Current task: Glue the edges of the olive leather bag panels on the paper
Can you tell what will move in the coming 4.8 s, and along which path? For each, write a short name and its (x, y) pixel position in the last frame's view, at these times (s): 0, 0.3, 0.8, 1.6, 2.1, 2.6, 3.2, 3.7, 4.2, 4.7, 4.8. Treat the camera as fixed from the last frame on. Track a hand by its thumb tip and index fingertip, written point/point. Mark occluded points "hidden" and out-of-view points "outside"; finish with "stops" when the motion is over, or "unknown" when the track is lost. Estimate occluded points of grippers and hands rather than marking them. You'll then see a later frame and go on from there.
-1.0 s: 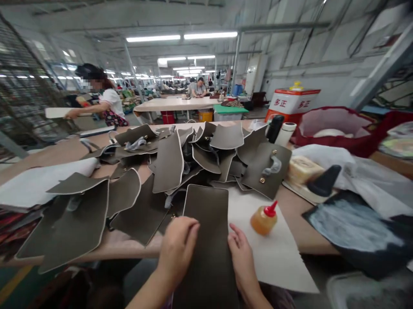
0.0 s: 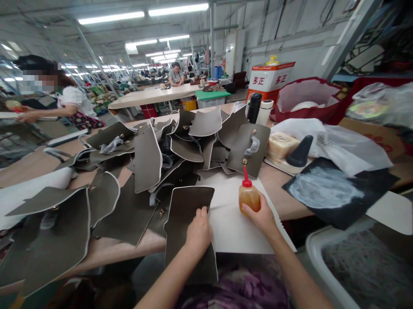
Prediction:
olive leather bag panel: (189, 233) (189, 230) (190, 226) stops
amber glue bottle with red nozzle: (249, 197) (263, 219) (266, 211) (243, 207) (245, 210) (245, 225) (243, 249) (243, 260) (247, 224) (243, 254) (253, 243)
left hand: (205, 224)/(206, 209) (210, 220)/(213, 206) (214, 202)/(217, 203) stops
right hand: (244, 204)/(253, 190) (264, 223)/(267, 200) (271, 211)/(272, 203) (247, 209)/(246, 201) (248, 211)/(247, 203) (249, 224)/(247, 217) (249, 250)/(246, 240) (250, 259)/(246, 249) (253, 224)/(252, 216) (249, 253)/(246, 244) (258, 240)/(256, 231)

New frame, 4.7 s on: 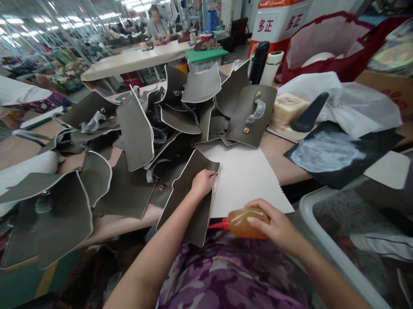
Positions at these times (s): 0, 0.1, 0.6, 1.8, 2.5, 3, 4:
olive leather bag panel: (189, 197) (190, 197) (191, 195) (193, 205) (194, 209) (186, 203) (135, 188)
amber glue bottle with red nozzle: (247, 222) (256, 211) (264, 169) (243, 174) stops
left hand: (214, 176)/(217, 174) (214, 176)/(216, 174) (214, 194)/(222, 191) (172, 215)/(173, 197) (173, 221)/(178, 201) (166, 204)/(165, 191) (56, 246)/(39, 219)
right hand: (251, 219)/(247, 211) (260, 207)/(257, 199) (266, 173)/(258, 168) (204, 197)/(202, 198) (200, 180)/(200, 183) (203, 199)/(200, 200) unknown

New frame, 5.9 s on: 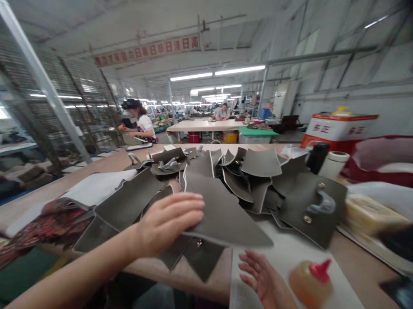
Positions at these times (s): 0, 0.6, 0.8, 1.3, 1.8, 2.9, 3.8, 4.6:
olive leather bag panel: (219, 215) (241, 276) (220, 291) (243, 256) (228, 269) stops
amber glue bottle with red nozzle: (310, 283) (310, 283) (310, 283) (310, 283) (310, 283) (326, 290) (301, 262) (305, 271)
left hand: (188, 226)/(206, 218) (198, 275)/(209, 268) (196, 225)/(200, 231) (285, 271)/(271, 256) (259, 266)/(248, 258) (251, 255)/(257, 253) (250, 255)/(258, 252) (251, 256)/(257, 250)
right hand: (261, 256)/(245, 254) outside/(277, 273) outside/(289, 290) (260, 279)/(260, 273) (250, 279)/(247, 277) (334, 289)/(335, 275) (307, 261)/(301, 251) (312, 268)/(306, 258)

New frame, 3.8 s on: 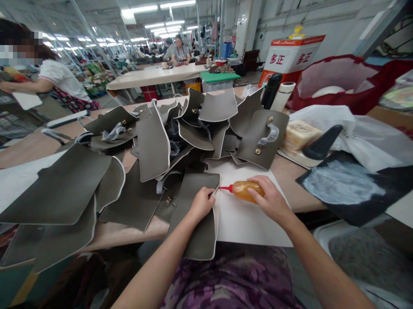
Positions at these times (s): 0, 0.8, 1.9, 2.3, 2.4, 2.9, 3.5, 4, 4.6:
olive leather bag panel: (195, 215) (195, 216) (196, 215) (196, 215) (196, 214) (196, 215) (193, 215) (200, 220) (213, 229)
amber glue bottle with red nozzle: (247, 191) (250, 195) (259, 231) (262, 243) (264, 240) (280, 198) (263, 190) stops
left hand: (211, 198)/(218, 193) (212, 198)/(217, 191) (213, 200)/(219, 194) (213, 200)/(218, 195) (213, 200)/(219, 194) (213, 201)/(218, 201) (189, 203)/(177, 187) (190, 202)/(188, 200) (198, 218)/(198, 199)
right hand: (251, 189)/(248, 182) (255, 192)/(251, 186) (265, 227)/(257, 217) (267, 236)/(259, 227) (270, 233)/(262, 225) (288, 202)/(270, 196) (258, 199)/(271, 187) (228, 211)/(226, 203) (226, 219)/(224, 216)

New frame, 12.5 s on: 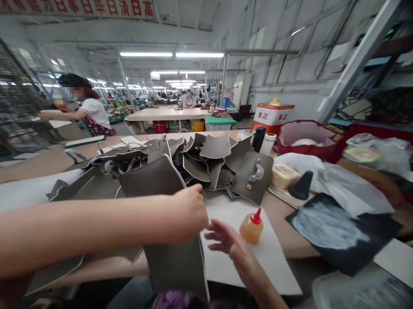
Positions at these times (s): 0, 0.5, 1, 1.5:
olive leather bag panel: (165, 215) (196, 237) (179, 240) (203, 247)
left hand: (195, 222)/(189, 226) (224, 242)/(215, 243) (200, 237)/(205, 236) (225, 239)/(218, 234)
right hand: (222, 244)/(212, 222) (209, 261)/(205, 248) (203, 252)/(197, 243) (227, 266)/(223, 259)

